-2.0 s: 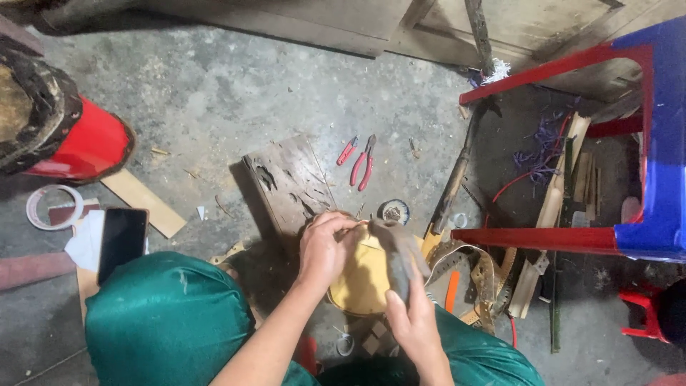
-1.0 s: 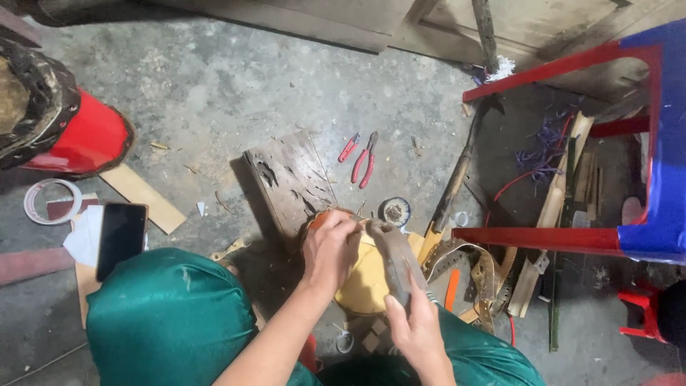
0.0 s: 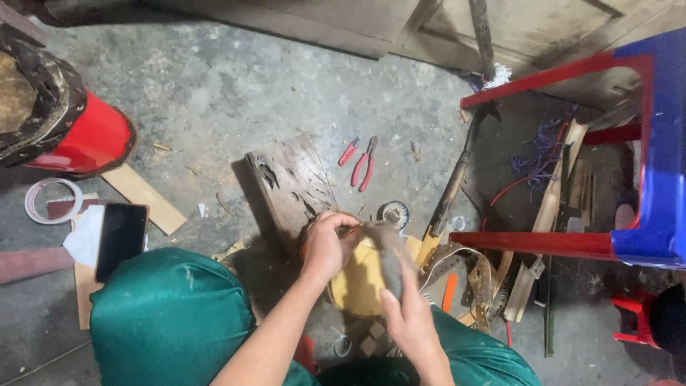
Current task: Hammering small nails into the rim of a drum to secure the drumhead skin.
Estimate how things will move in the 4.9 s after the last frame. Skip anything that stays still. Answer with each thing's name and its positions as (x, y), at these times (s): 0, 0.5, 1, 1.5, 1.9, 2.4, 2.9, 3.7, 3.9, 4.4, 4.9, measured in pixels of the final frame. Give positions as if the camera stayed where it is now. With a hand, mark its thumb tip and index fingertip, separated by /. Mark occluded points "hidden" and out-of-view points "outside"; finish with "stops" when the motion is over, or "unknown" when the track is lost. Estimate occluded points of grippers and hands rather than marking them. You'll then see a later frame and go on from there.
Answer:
claw hammer: (392, 273) (416, 284) (428, 280) (399, 274) (423, 272) (400, 273) (401, 272) (414, 276) (398, 270) (401, 275) (415, 299)
right hand: (387, 297)/(398, 259) (406, 307)/(420, 269) (418, 301)/(423, 260) (394, 293)/(396, 258) (415, 292)/(420, 255) (397, 295)/(400, 255) (397, 295)/(400, 256) (407, 300)/(414, 260) (394, 290)/(400, 256) (396, 302)/(403, 274) (400, 319)/(398, 302)

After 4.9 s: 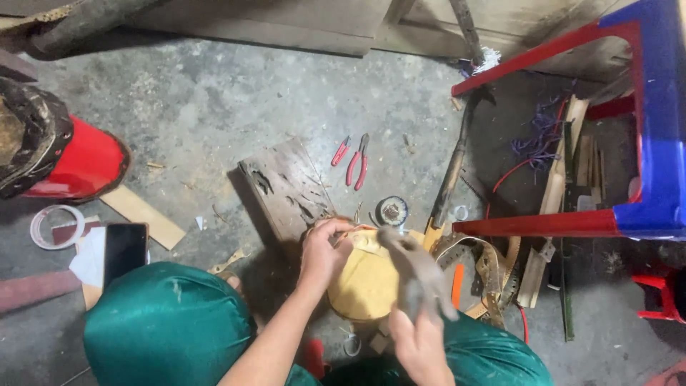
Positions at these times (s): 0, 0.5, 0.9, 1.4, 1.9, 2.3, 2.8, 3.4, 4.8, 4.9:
claw hammer: (413, 295) (392, 278) (392, 275) (422, 288) (391, 274) (388, 280) (414, 286) (388, 275) (399, 260) (384, 256)
small orange drum with yellow skin: (362, 274) (359, 278) (359, 279) (364, 276) (357, 279) (357, 279) (362, 278) (355, 279) (346, 264) (339, 267)
left hand: (347, 243)/(352, 232) (349, 242)/(352, 233) (353, 241)/(355, 234) (347, 245)/(352, 233) (349, 243)/(352, 233) (354, 241)/(352, 234) (345, 247)/(350, 235) (343, 246)/(348, 236) (338, 230)/(335, 213) (339, 228)/(336, 213)
right hand: (398, 316)/(397, 299) (391, 302)/(396, 264) (389, 301)/(390, 267) (412, 307)/(423, 265) (386, 299)/(391, 274) (383, 304)/(395, 267) (405, 312)/(416, 268) (386, 296)/(395, 269) (394, 283)/(401, 248) (380, 279)/(389, 244)

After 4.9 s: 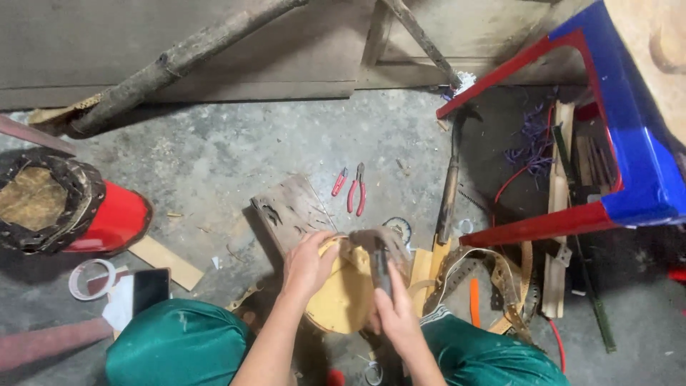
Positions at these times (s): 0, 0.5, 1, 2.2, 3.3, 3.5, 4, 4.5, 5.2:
claw hammer: (382, 270) (376, 274) (389, 283) (384, 282) (389, 281) (384, 287) (396, 283) (398, 312) (405, 307)
right hand: (379, 293)/(386, 258) (375, 296)/(377, 260) (385, 308)/(393, 270) (380, 307)/(393, 274) (382, 304)/(397, 272) (375, 313)/(378, 279) (386, 304)/(407, 272) (386, 334)/(383, 324) (389, 327)/(413, 290)

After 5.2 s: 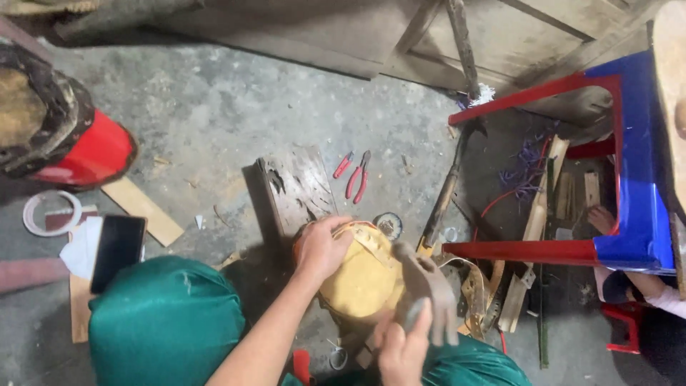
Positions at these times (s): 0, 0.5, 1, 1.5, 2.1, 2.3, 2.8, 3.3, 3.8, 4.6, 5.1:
claw hammer: (414, 311) (380, 277) (420, 318) (410, 312) (390, 295) (402, 304) (418, 303) (390, 299) (389, 287) (432, 297) (384, 294)
small orange drum with yellow skin: (357, 270) (351, 269) (358, 273) (369, 274) (359, 272) (362, 271) (369, 272) (367, 272) (364, 267) (371, 244) (363, 245)
left hand: (345, 235)/(348, 222) (342, 234)/(343, 218) (354, 236)/(354, 225) (358, 233)/(355, 227) (339, 244)/(340, 230) (341, 243)/(342, 229) (342, 247)/(344, 226) (350, 251)/(352, 226) (341, 242)/(348, 225) (338, 257)/(335, 231) (329, 260)/(325, 230)
right hand: (395, 327)/(422, 296) (372, 298)/(384, 265) (408, 327)/(408, 320) (402, 321)/(408, 300) (386, 314)/(394, 277) (391, 322)/(416, 287) (405, 316)/(426, 287) (383, 317)/(394, 283) (385, 302)/(389, 269) (423, 305)/(436, 279) (379, 317)/(393, 278)

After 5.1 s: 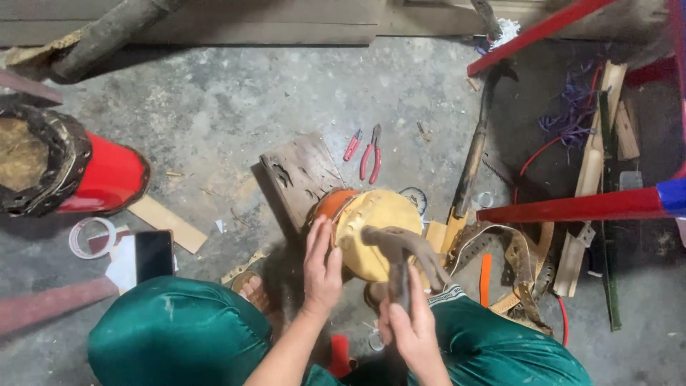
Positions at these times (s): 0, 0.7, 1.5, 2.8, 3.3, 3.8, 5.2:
claw hammer: (399, 283) (376, 285) (370, 287) (418, 307) (396, 291) (367, 283) (395, 265)
small orange drum with yellow skin: (372, 233) (373, 235) (368, 238) (367, 245) (367, 247) (369, 246) (359, 245)
left hand: (337, 252)/(330, 222) (334, 245)/(333, 222) (333, 243)/(332, 222) (330, 241)/(331, 220) (329, 240)/(333, 220) (329, 241)/(334, 221) (342, 214)/(344, 195)
right hand: (394, 308)/(408, 265) (374, 308)/(381, 266) (367, 312)/(373, 276) (399, 330)/(434, 290) (378, 313)/(394, 277) (362, 308)/(372, 274) (389, 287)/(402, 258)

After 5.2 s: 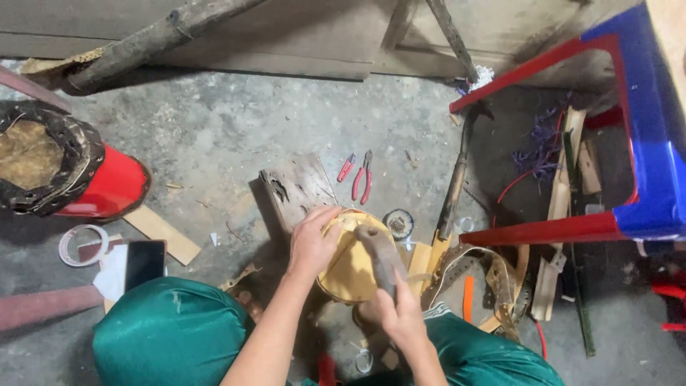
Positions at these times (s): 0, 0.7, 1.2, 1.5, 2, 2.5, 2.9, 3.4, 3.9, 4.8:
claw hammer: (386, 274) (408, 272) (413, 281) (410, 284) (401, 285) (376, 274) (441, 266) (394, 257) (386, 259) (401, 290)
left hand: (337, 227)/(338, 210) (346, 231)/(350, 207) (361, 237)/(363, 219) (360, 227)/(358, 222) (316, 221)/(318, 198) (333, 224)/(340, 212) (337, 243)/(321, 210) (337, 240)/(330, 217) (338, 239)/(331, 217) (320, 266)/(303, 249)
right hand: (381, 296)/(392, 268) (401, 292)/(408, 258) (408, 292)/(411, 269) (403, 293)/(407, 273) (396, 299)/(401, 273) (369, 296)/(384, 258) (430, 278)/(438, 249) (390, 280)/(396, 240) (384, 287)/(393, 242) (391, 312)/(411, 271)

